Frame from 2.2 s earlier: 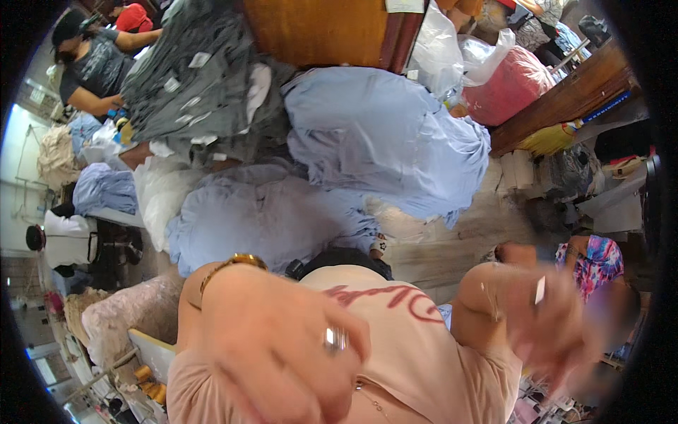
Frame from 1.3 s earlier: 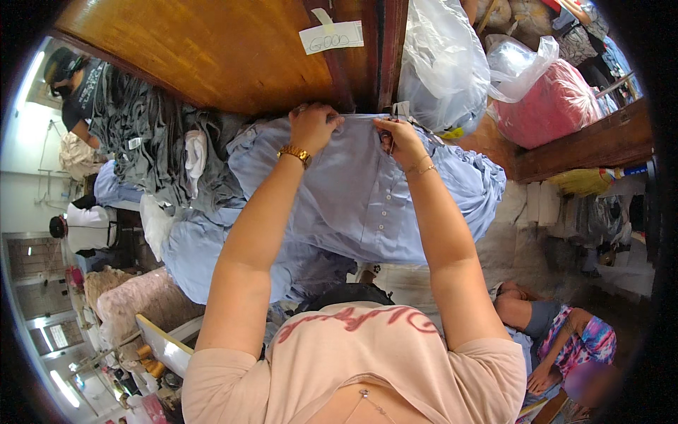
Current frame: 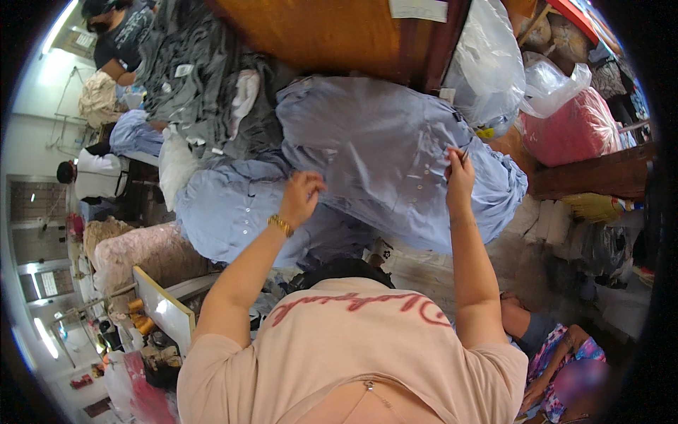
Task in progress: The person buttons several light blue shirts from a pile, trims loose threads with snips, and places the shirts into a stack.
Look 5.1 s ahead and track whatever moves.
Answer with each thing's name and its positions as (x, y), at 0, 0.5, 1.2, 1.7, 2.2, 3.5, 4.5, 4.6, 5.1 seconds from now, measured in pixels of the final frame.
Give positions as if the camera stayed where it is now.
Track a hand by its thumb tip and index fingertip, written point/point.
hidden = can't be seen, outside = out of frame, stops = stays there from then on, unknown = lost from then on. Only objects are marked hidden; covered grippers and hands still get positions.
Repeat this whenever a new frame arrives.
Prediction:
light blue buttoned shirt: (260, 210) (260, 210) (254, 216) (225, 229) (149, 226) (151, 196) (223, 222) (238, 218) (218, 223)
small thread snips: (461, 159) (336, 250) (336, 268) (311, 284) (218, 340) (288, 274) (312, 276) (311, 275) (269, 264)
left hand: (316, 191)/(321, 189) (204, 213)/(198, 206) (199, 224)/(198, 224) (176, 221)/(178, 225) (83, 175)/(80, 162) (94, 186)/(99, 176) (185, 236)/(183, 230) (190, 237)/(190, 233) (222, 236)/(224, 233)
right hand: (453, 152)/(448, 150) (329, 238)/(329, 233) (330, 260)/(335, 264) (336, 282)/(336, 287) (178, 344)/(182, 333) (273, 252)/(286, 238) (307, 274)/(311, 271) (308, 274)/(312, 271) (262, 265)/(270, 257)

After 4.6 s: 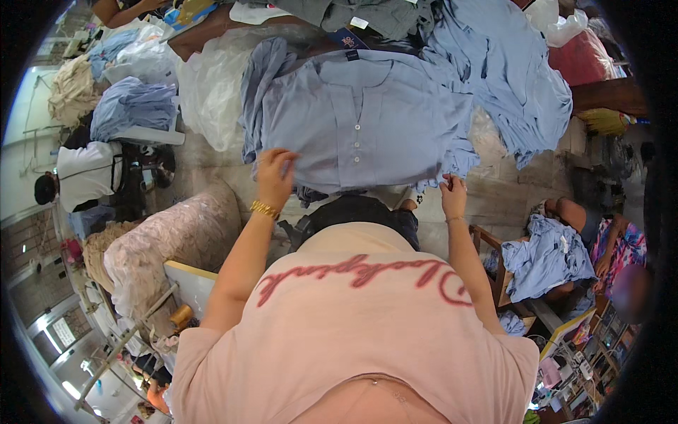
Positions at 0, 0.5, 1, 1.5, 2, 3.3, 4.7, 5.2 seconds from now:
small thread snips: (448, 182) (416, 173) (383, 158) (366, 146) (400, 146) (441, 183) (459, 186) (461, 191)
left hand: (289, 166)/(289, 158) (357, 145)/(356, 142) (352, 136)/(348, 131) (356, 134)/(353, 131) (241, 103)/(215, 93) (260, 184)/(256, 191) (272, 176)/(270, 179) (258, 183)/(260, 181)
right hand: (444, 182)/(448, 177) (408, 176)/(414, 165) (380, 164)/(387, 154) (366, 152)/(373, 145) (395, 148)/(398, 140) (437, 173)/(439, 167) (456, 180)/(456, 180) (464, 178)/(462, 177)

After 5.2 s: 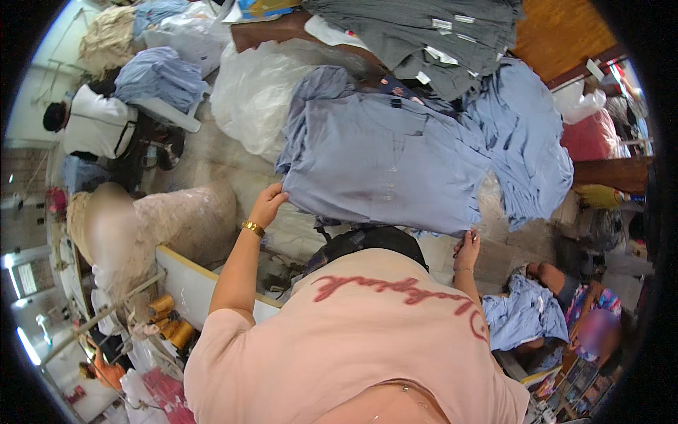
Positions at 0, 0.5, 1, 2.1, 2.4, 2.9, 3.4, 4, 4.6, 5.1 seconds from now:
light blue buttoned shirt: (387, 167) (391, 171) (392, 164) (604, 228) (599, 264) (592, 186) (583, 141) (544, 150) (527, 138) (527, 138)
small thread snips: (464, 243) (464, 242) (472, 240) (630, 293) (607, 305) (629, 230) (602, 201) (543, 214) (462, 227) (450, 230)
left hand: (288, 195)/(289, 193) (314, 181)/(311, 176) (303, 190)/(298, 188) (575, 118)/(589, 111) (554, 199)/(563, 198) (579, 106)/(581, 101) (542, 108)/(553, 107) (500, 146)/(504, 145) (312, 171)/(298, 165) (315, 157)/(303, 158)
right hand: (469, 232)/(467, 231) (466, 231)/(465, 230) (476, 229)/(476, 230) (628, 293)/(635, 285) (611, 303)/(614, 297) (626, 221)/(625, 217) (600, 196)/(600, 193) (556, 219)/(556, 216) (465, 219)/(460, 217) (457, 212)/(456, 214)

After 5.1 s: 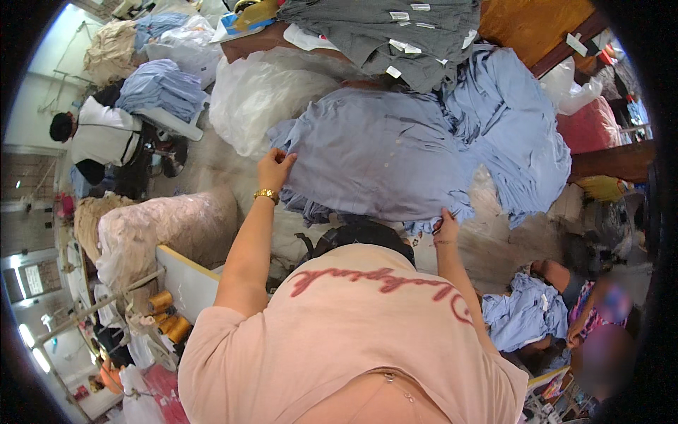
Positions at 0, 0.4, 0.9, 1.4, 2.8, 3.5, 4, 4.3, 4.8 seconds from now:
light blue buttoned shirt: (371, 159) (356, 142) (351, 140) (344, 142) (335, 170) (379, 130) (387, 102) (379, 116) (387, 82)
small thread snips: (439, 225) (457, 149) hidden hidden hidden (528, 162) (604, 177) (622, 222) (592, 133)
left hand: (295, 156)/(285, 159) (260, 128)/(263, 134) (259, 138)/(260, 142) (260, 145)/(279, 142) (227, 162)/(237, 159) (234, 106)/(211, 76) (152, 26)/(171, 16) (121, 31)/(140, 17) outside
right hand: (445, 206)/(444, 209) (455, 139)/(454, 133) (441, 127)/(438, 126) (424, 124)/(433, 127) (435, 213)/(435, 213) (545, 139)/(538, 144) (610, 143)/(608, 140) (642, 191)/(641, 182) (598, 87)/(597, 96)

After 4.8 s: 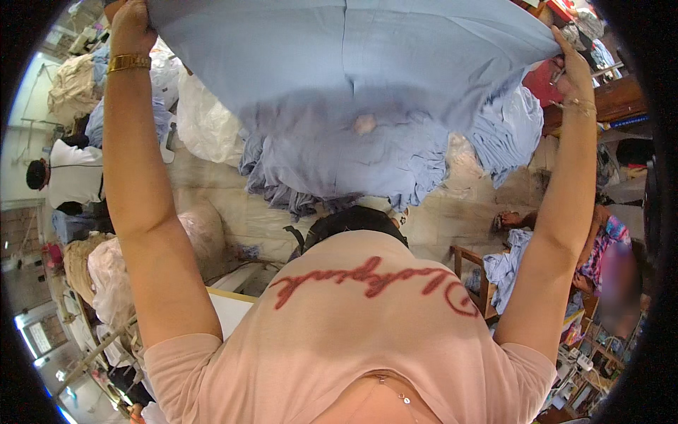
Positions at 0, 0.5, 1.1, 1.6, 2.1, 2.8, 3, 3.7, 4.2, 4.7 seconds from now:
light blue buttoned shirt: (350, 58) (342, 138) (345, 143) (346, 140) (346, 140) (346, 140) (346, 140) (346, 140) (346, 140) (346, 146)
small thread snips: (557, 72) (454, 172) (436, 202) (364, 175) (348, 170) (358, 158) (354, 153) (362, 146) (352, 141) (421, 185)
left hand: outside (225, 165)/(231, 170) (258, 168)/(252, 167) (343, 175)/(337, 176) (343, 173)/(339, 174) (348, 144)/(338, 146) (350, 143)/(341, 144) (341, 130)/(341, 127) (343, 130)/(342, 128) (287, 135)/(288, 123)
right hand: (555, 29)/(555, 37) (451, 157)/(450, 165) (430, 192)/(435, 193) (363, 179)/(366, 171) (350, 175)/(354, 170) (355, 163)/(362, 161) (351, 157)/(359, 156) (359, 153)/(365, 144) (350, 146)/(355, 142) (418, 184)/(421, 184)

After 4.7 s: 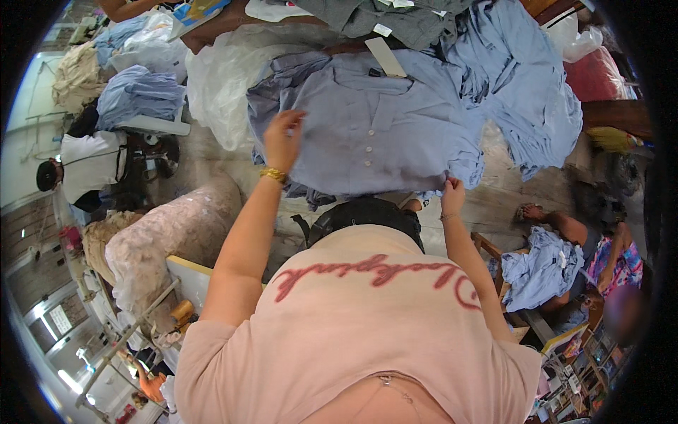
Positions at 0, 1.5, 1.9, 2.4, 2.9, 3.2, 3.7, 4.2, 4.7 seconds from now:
light blue buttoned shirt: (371, 129) (368, 130) (362, 133) (359, 133) (360, 129) (366, 130) (355, 8) (494, 31) (569, 13)
small thread snips: (449, 180) (408, 170) (438, 181) (447, 200) (453, 202) (483, 198) (591, 179) hidden hidden
left hand: (303, 126)/(304, 112) (317, 160)/(330, 159) (280, 170)/(273, 156) (269, 173)/(263, 171) (209, 131)/(213, 130) (273, 166)/(273, 167) (145, 19)/(156, 11) unknown
right hand: (446, 180)/(449, 179) (407, 176)/(402, 170) (437, 181)/(435, 172) (455, 184)/(452, 182) (453, 187)/(455, 188) (484, 183)/(482, 188) unknown

